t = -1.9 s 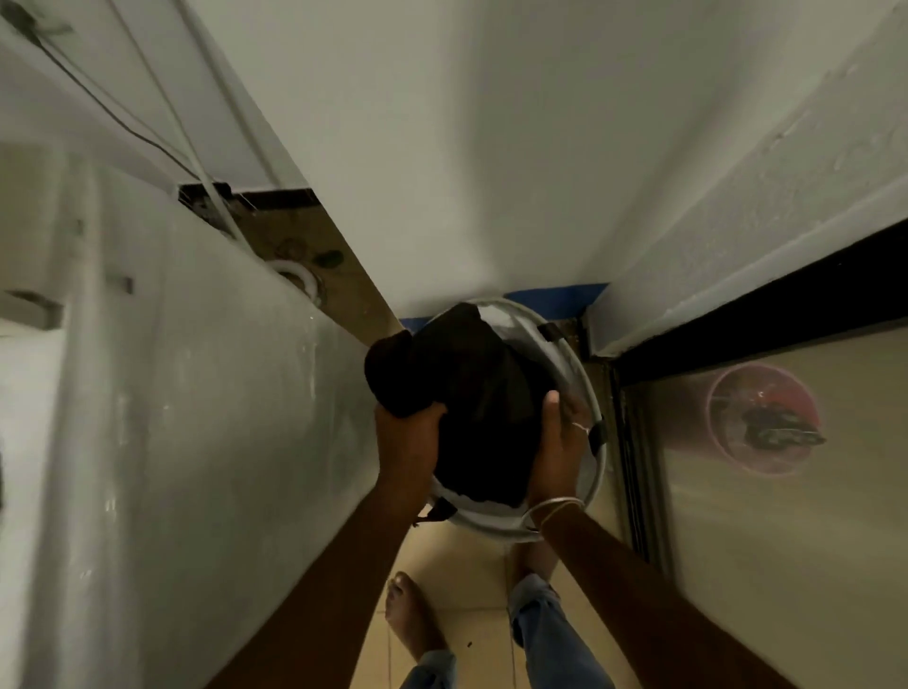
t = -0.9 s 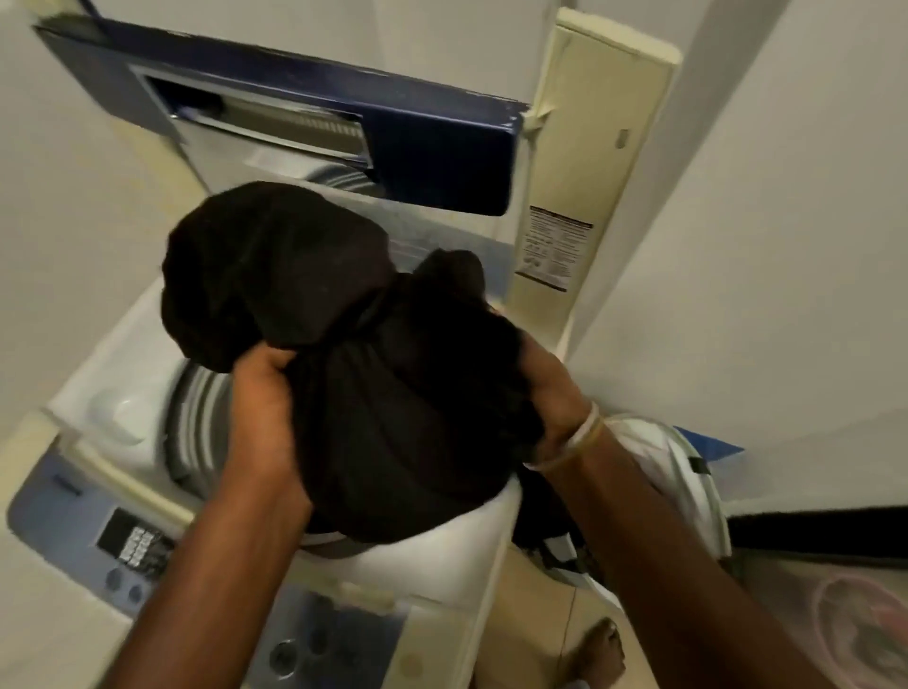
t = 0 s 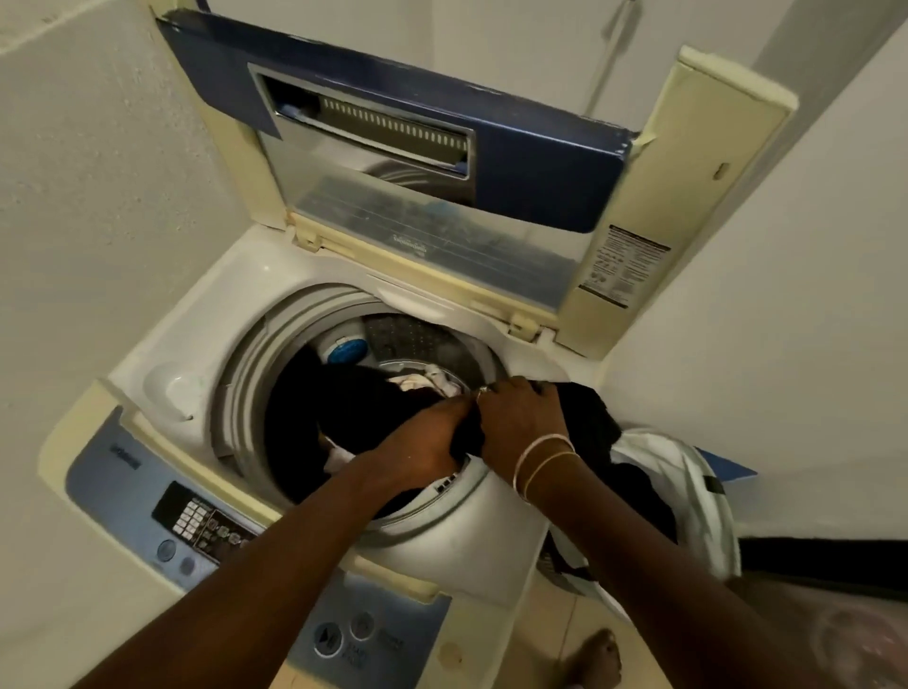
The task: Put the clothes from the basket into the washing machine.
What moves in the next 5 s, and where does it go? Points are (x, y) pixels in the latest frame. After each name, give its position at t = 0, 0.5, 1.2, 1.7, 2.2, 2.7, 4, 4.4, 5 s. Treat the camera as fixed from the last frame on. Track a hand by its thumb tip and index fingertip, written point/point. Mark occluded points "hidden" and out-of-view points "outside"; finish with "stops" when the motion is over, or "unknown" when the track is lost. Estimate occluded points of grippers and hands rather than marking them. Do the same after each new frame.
black garment: (411, 412) (410, 380) (338, 435) (338, 435) (338, 435) (338, 435) (338, 435) hidden hidden
black garment: hidden (639, 503) (639, 503) (639, 503) (639, 503) (635, 511) hidden (415, 405) (386, 399)
left hand: (462, 448)/(477, 414) (373, 370)/(387, 345) (495, 363)/(496, 351) (714, 448)/(712, 449) (628, 523)/(612, 496) (621, 542)/(595, 485) unknown
right hand: (479, 429)/(479, 405) (448, 390)/(441, 364) (507, 372)/(511, 351) (714, 464)/(713, 465) (638, 523)/(657, 506) (630, 523)/(635, 525) unknown

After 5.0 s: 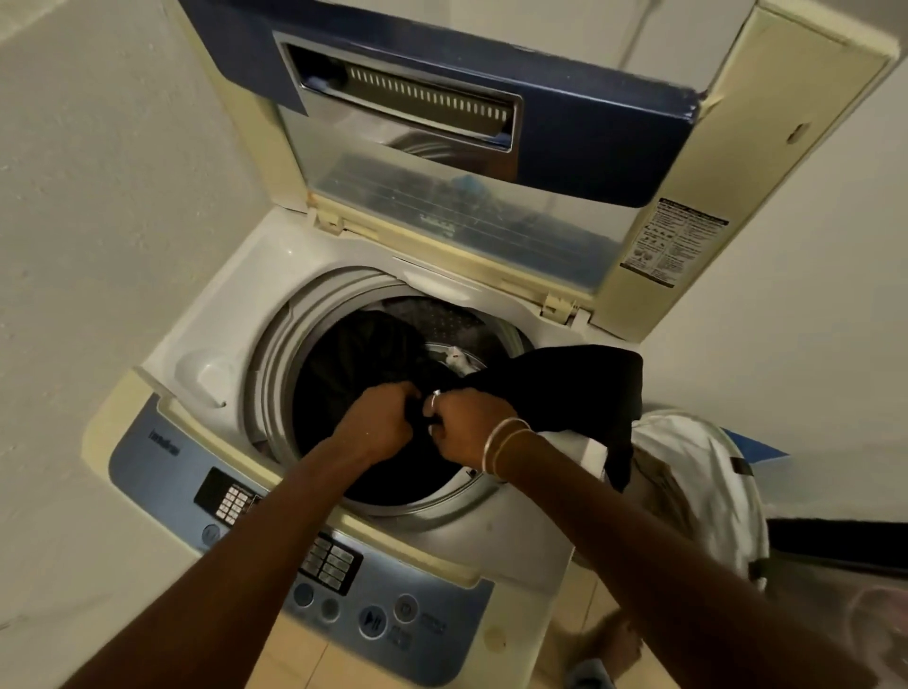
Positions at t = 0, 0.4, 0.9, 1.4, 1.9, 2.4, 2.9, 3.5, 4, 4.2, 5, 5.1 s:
black garment: (418, 384) (413, 389) (452, 381) (398, 406) (378, 395) stops
large brown cloth: (660, 490) (660, 490) (660, 490) (660, 490) (660, 490) (660, 490) (622, 498) (678, 497) (733, 503) (762, 517) (826, 476) (885, 463)
left hand: (414, 422)/(428, 396) (549, 397)/(558, 363) (428, 357)/(437, 350) (418, 376)/(415, 358) (760, 368)/(763, 361) (694, 454)/(680, 454) (603, 512)/(594, 473) (684, 539)/(675, 481) (726, 492)/(721, 487) (759, 473)/(746, 476) (843, 418)/(783, 385) (855, 489)/(781, 396)
right hand: (442, 418)/(434, 408) (596, 367)/(611, 336) (499, 338)/(498, 341) (433, 396)/(428, 359) (762, 393)/(740, 396) (687, 492)/(686, 499) (621, 536)/(651, 511) (688, 511)/(682, 508) (750, 505)/(767, 484) (797, 513)/(809, 491) (800, 484)/(853, 468) (833, 480)/(888, 465)

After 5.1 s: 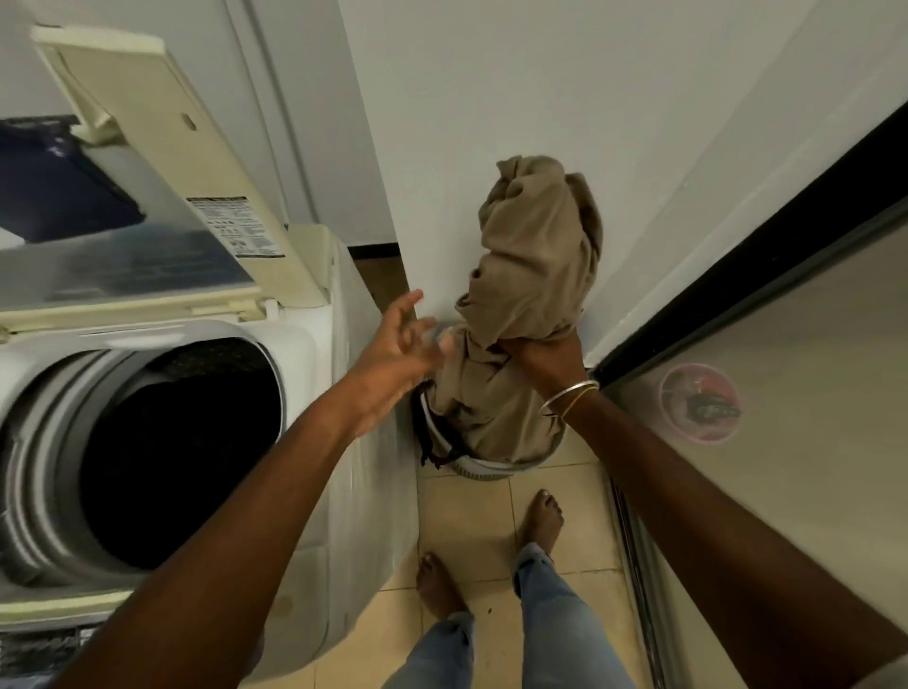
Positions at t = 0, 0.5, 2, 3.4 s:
large brown cloth: (522, 305) (505, 261) (475, 345) (237, 406)
left hand: (461, 345)/(426, 296) (507, 340)/(459, 307) (363, 298)/(338, 301) (44, 442)/(105, 414)
right hand: (491, 337)/(534, 304) (460, 266)/(481, 254) (497, 240)/(488, 217) (281, 416)/(269, 322)

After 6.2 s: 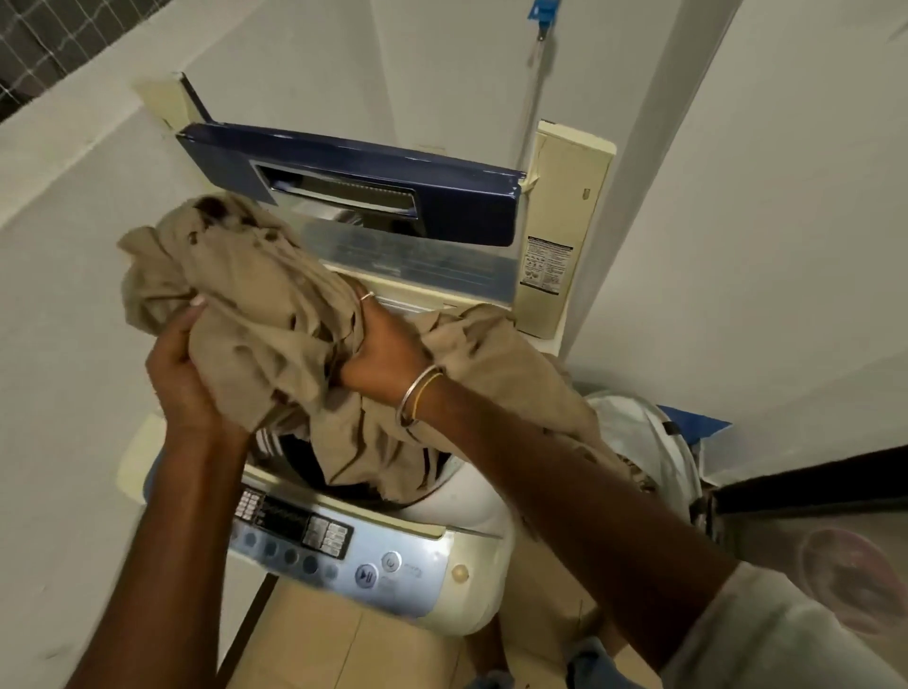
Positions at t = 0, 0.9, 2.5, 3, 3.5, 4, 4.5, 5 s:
large brown cloth: (340, 355) (434, 408) (379, 397) (404, 387) (406, 389) (406, 389) (406, 389) hidden
left hand: (217, 303)/(239, 284) (399, 391)/(392, 378) (366, 467)/(368, 390) (422, 434)/(424, 415) (416, 361)/(422, 353) (619, 352)/(625, 339) (662, 398)/(660, 398) (613, 468)/(604, 458)
right hand: (331, 364)/(349, 281) (425, 408)/(432, 364) (401, 450)/(404, 383) unknown

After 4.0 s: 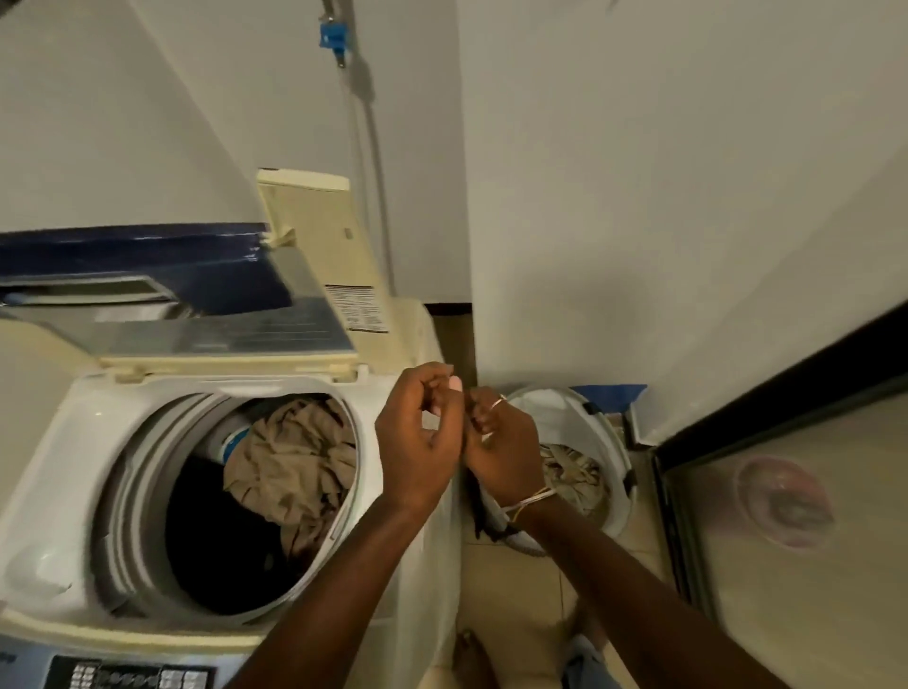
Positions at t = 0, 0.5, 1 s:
left hand: (449, 383)/(449, 369) (548, 397)/(548, 395) (544, 467)/(535, 458)
right hand: (454, 403)/(452, 403) (558, 424)/(557, 424) (559, 491)/(571, 465)

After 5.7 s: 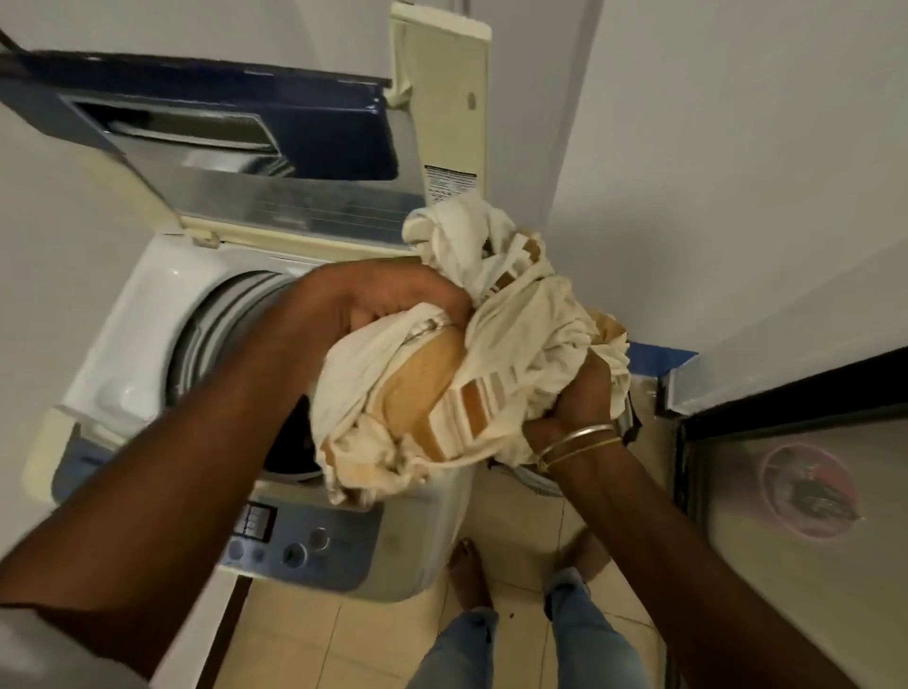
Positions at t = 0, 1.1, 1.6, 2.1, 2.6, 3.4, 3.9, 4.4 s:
cream and orange patterned sheet: (461, 362) (397, 361) (407, 351) (402, 370) (345, 323) (304, 343) (269, 308) (158, 346)
left hand: (459, 342)/(480, 328) (514, 407)/(545, 325) (518, 346)/(535, 318) (375, 356)/(386, 315) (235, 411)/(233, 305) (194, 345)/(217, 324) (243, 366)/(197, 326) (175, 291)/(38, 134)

